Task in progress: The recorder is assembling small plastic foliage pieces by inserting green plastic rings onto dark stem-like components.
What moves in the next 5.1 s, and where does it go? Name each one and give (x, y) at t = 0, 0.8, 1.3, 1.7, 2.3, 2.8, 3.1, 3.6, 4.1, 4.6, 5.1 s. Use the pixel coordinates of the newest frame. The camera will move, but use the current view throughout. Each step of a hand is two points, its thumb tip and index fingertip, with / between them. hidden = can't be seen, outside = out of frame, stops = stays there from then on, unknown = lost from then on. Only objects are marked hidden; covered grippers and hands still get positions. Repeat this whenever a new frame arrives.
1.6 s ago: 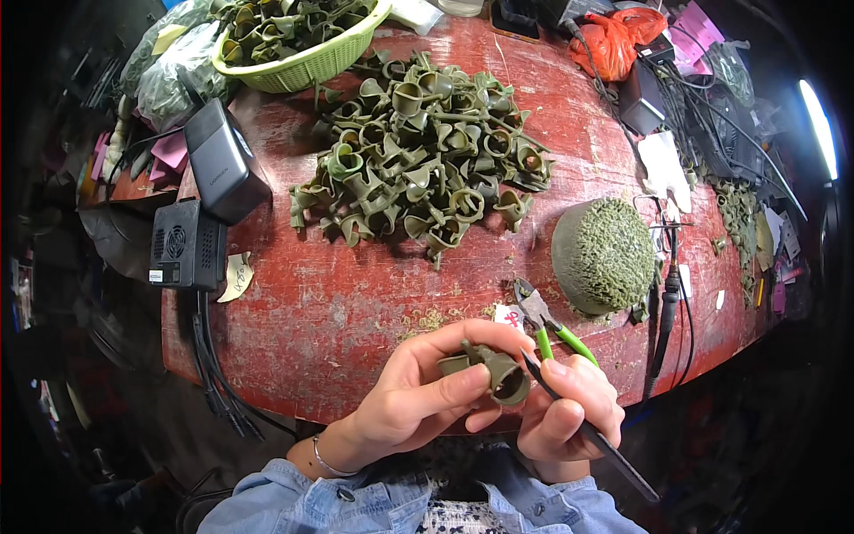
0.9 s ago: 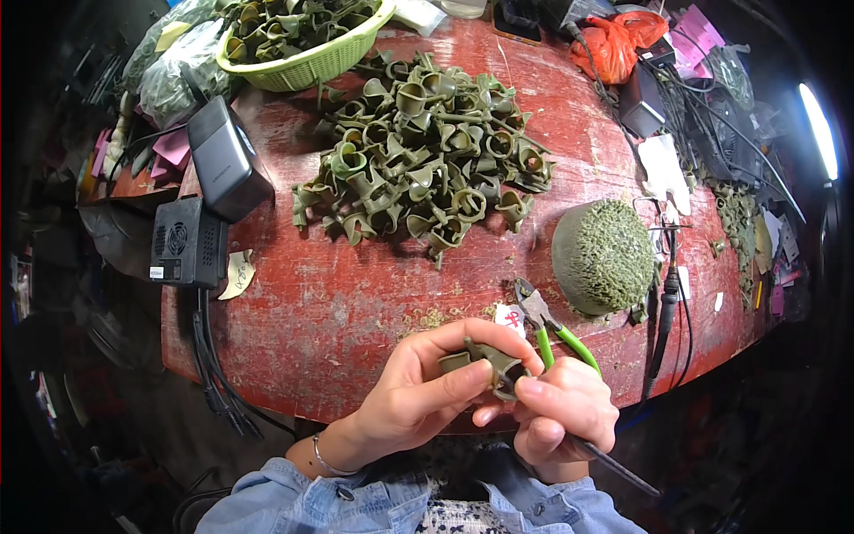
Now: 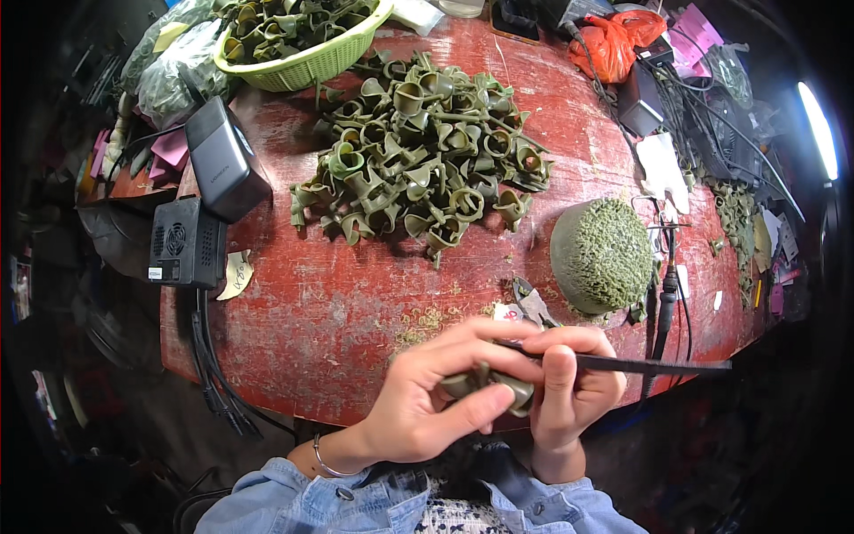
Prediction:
long dark metal scraping blade: (614, 363) (582, 385) (587, 394) (552, 407) (582, 392) (602, 411) (583, 427) (599, 431) (595, 428) (640, 374) (606, 434)
olive plastic ring piece with stem: (488, 387) (489, 363) (488, 367) (473, 374) (453, 357) (457, 365) (448, 357) (453, 359) (460, 354) (472, 371) (468, 361)
left hand: (498, 384)/(518, 363) (504, 378)/(497, 329) (507, 394)/(494, 332) (510, 425)/(497, 301) (493, 386)/(466, 304) (498, 392)/(467, 309) (491, 380)/(460, 303) (492, 380)/(469, 302) (478, 368)/(490, 311) (504, 400)/(514, 348) (482, 362)/(507, 335)
right hand: (564, 352)/(546, 336) (541, 352)/(549, 341) (545, 374)/(552, 343) (496, 377)/(521, 346) (547, 366)/(571, 316) (511, 388)/(525, 370) (518, 392)/(543, 367) (524, 399)/(539, 380) (530, 395)/(537, 377) (631, 372)/(585, 351) (552, 418)/(537, 386)

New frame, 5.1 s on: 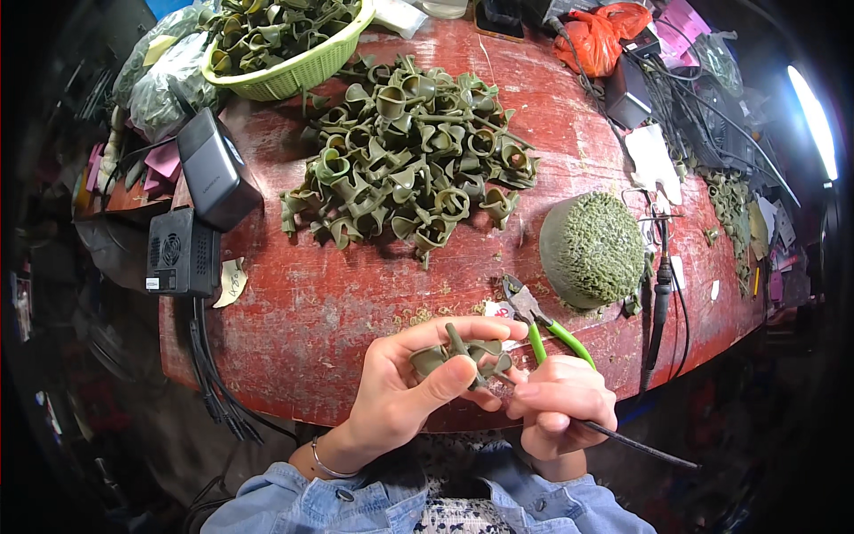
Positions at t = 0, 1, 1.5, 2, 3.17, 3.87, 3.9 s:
long dark metal scraping blade: (600, 429) (556, 388) (543, 402) (578, 398) (584, 401) (593, 397) (595, 398)
olive plastic ring piece with stem: (460, 359) (449, 355) (458, 354) (465, 364) (473, 372) (467, 357) (466, 356)
left hand: (472, 359)/(500, 332) (493, 384)/(473, 316) (477, 392)/(472, 314) (478, 372)/(484, 316) (506, 398)/(484, 337) (479, 365)/(487, 318) (473, 358)/(486, 319)
right hand: (546, 414)/(530, 382) (485, 382)/(520, 328) (487, 376)/(510, 346) (550, 384)/(552, 340) (537, 395)/(535, 376) (560, 394)/(559, 378) (562, 392)/(559, 376)

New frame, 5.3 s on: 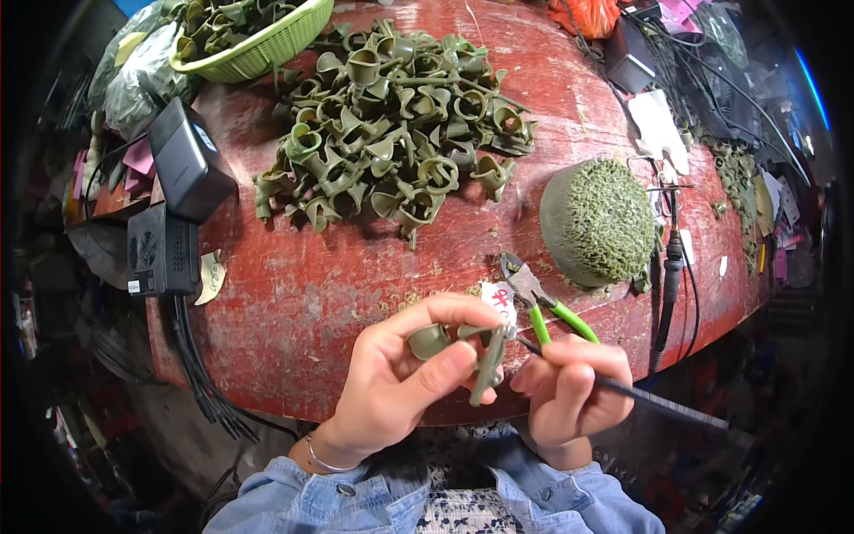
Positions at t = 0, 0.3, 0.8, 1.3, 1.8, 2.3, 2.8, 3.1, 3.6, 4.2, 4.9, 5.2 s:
long dark metal scraping blade: (623, 388) (649, 350) (622, 427) (593, 316) (564, 313) (567, 383) (562, 392) (565, 386) (562, 368) (620, 392) (634, 371) (642, 324)
olive plastic ring piece with stem: (467, 350) (479, 378) (462, 362) (422, 348) (414, 349) (393, 342) (411, 351) (416, 356) (424, 364) (432, 359) (440, 370) (460, 386)
olive plastic ring piece with flat bar: (492, 176) (492, 176) (492, 176) (493, 209) (493, 245) (487, 310) (488, 324) (479, 328) (479, 339) (483, 347) (492, 352) (516, 382)
left hand: (464, 345)/(490, 326) (494, 385)/(511, 359) (473, 366)/(497, 336) (415, 337)/(447, 314) (403, 345)/(454, 285) (372, 334)/(438, 294) (390, 309)/(435, 323) (480, 354)/(489, 282) (491, 362)/(492, 295) (501, 371)/(492, 320) (510, 375)/(506, 328) (521, 403)/(529, 357)
right hand: (552, 367)/(549, 341) (622, 354)/(587, 321) (561, 421)/(538, 386) (533, 241)/(525, 220) (513, 254)/(516, 238) (514, 339)/(529, 327) (511, 357)/(523, 342) (514, 354)/(518, 342) (501, 326)/(514, 291) (572, 405)/(542, 359) (586, 357)/(561, 340) (586, 332)/(557, 309)

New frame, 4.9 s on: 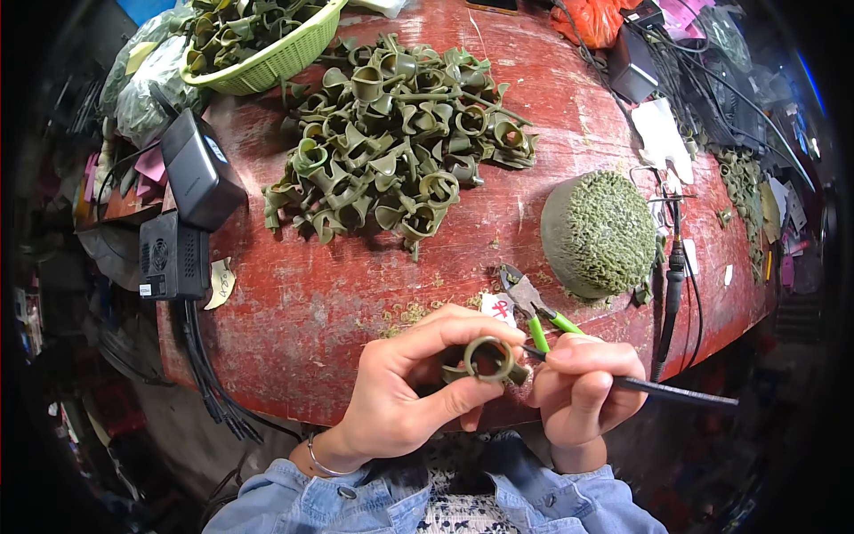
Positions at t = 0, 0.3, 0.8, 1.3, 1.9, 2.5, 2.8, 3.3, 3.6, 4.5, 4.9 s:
long dark metal scraping blade: (630, 383) (639, 337) (628, 429) (643, 399) (550, 381) (559, 393) (565, 397) (609, 400) (596, 411) (604, 410) (612, 402)
olive plastic ring piece with stem: (440, 376) (460, 393) hidden hidden hidden (440, 376) (421, 368) (422, 376) stops
olive plastic ring piece with flat bar: (491, 360) (514, 390) (516, 374) (509, 364) (482, 340) (492, 347) (464, 346) (469, 353) stops
left hand: (507, 384)/(506, 338) (519, 411)/(528, 367) (503, 390)/(531, 344) (513, 384)/(516, 331) (475, 358)/(477, 300) (502, 384)/(490, 312) (494, 373)/(466, 293) (491, 372)/(468, 293) (485, 372)/(464, 299) (490, 376)/(466, 300) (490, 376)/(466, 307)
right hand: (583, 369)/(558, 351) (584, 344)/(556, 321) (571, 443)/(554, 393) (579, 386)/(556, 357) (479, 366)/(516, 314) (502, 369)/(537, 334) (516, 368)/(539, 332) (522, 395)/(527, 359) (509, 398)/(524, 369) (519, 411)/(529, 374) (528, 403)/(535, 371)

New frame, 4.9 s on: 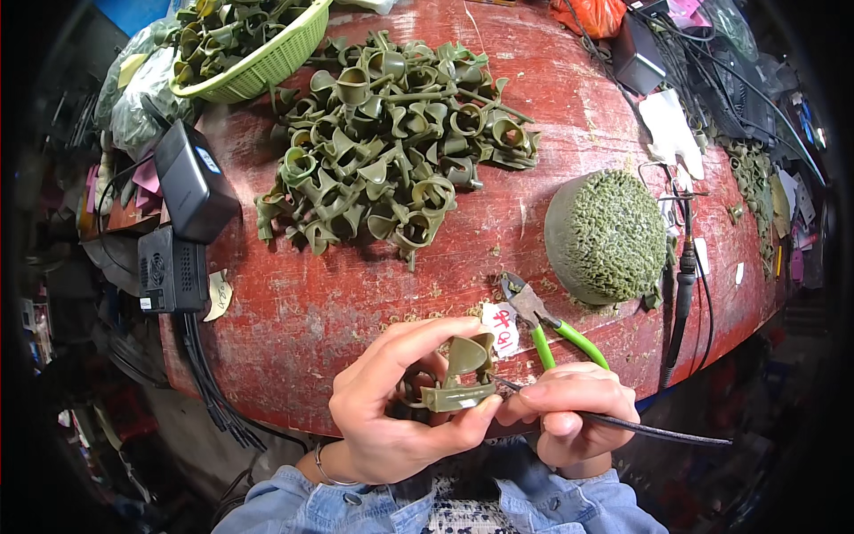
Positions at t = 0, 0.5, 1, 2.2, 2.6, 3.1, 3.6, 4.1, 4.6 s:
long dark metal scraping blade: (614, 422) (604, 429) (583, 446) (559, 422) (570, 417) (652, 431) (587, 466) (584, 454) (582, 442)
olive plastic ring piece with stem: (414, 392) (410, 395) (411, 394) (423, 383) (432, 387) (436, 402) hidden hidden hidden
olive plastic ring piece with flat bar: (463, 374) (463, 370) (462, 370) (472, 368) (491, 356) (494, 371) (519, 404) (531, 405) (528, 398)
left hand: (489, 391)/(463, 321) (488, 391)/(462, 324) (488, 389)/(463, 324) (491, 381)/(458, 353) (507, 388)/(487, 339) (511, 413)/(489, 356) (502, 422)/(507, 386) (513, 428)/(499, 398) (487, 409)/(493, 392)
right hand: (527, 421)/(534, 389) (513, 419)/(525, 390) (513, 431)/(535, 401) (494, 410)/(513, 379) (513, 395)/(533, 368) (680, 357)/(658, 328) (521, 462)/(560, 405) (502, 450)/(556, 386) (522, 426)/(548, 377)

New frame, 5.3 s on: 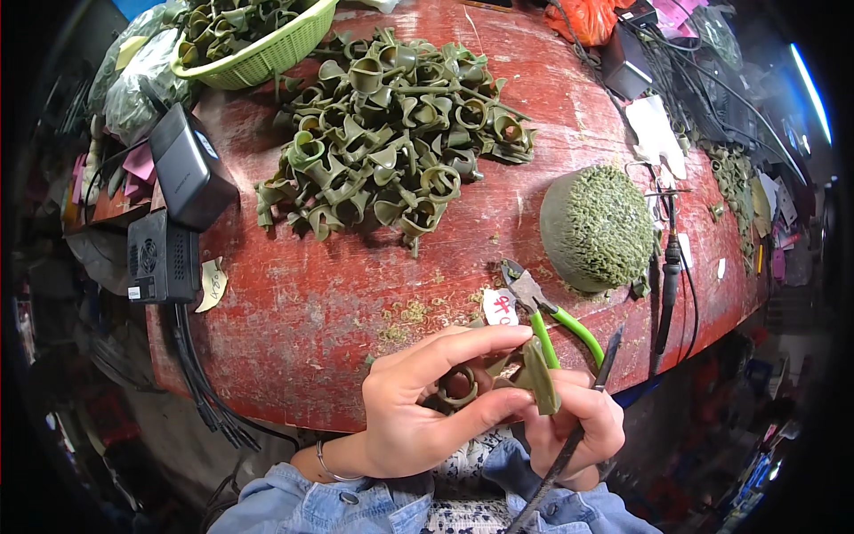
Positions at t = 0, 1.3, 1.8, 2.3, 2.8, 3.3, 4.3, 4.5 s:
long dark metal scraping blade: (576, 434) (646, 359) (641, 405) (615, 421) (609, 422) (621, 409) (668, 346) (662, 410)
olive plastic ring piece with stem: (454, 387) (472, 400) (465, 402) (464, 395) (468, 396) (469, 397) (465, 398) hidden
olive plastic ring piece with flat bar: (530, 372) (536, 388) (532, 388) (531, 383) (539, 385) (542, 384) (537, 397) (493, 372)
left hand: (518, 400)/(501, 331) (543, 409)/(528, 361) (527, 408)/(527, 354) (535, 407)/(509, 358) (537, 403)/(523, 360) (539, 410)/(528, 355) (536, 421)/(534, 372) (477, 370)/(505, 334)
right hand: (506, 415)/(547, 373) (603, 375)/(578, 372) (571, 417)/(574, 387) (549, 424)/(567, 395) (544, 420)/(567, 396) (602, 417)/(594, 394) (630, 356)/(594, 334) (641, 415)/(607, 384)

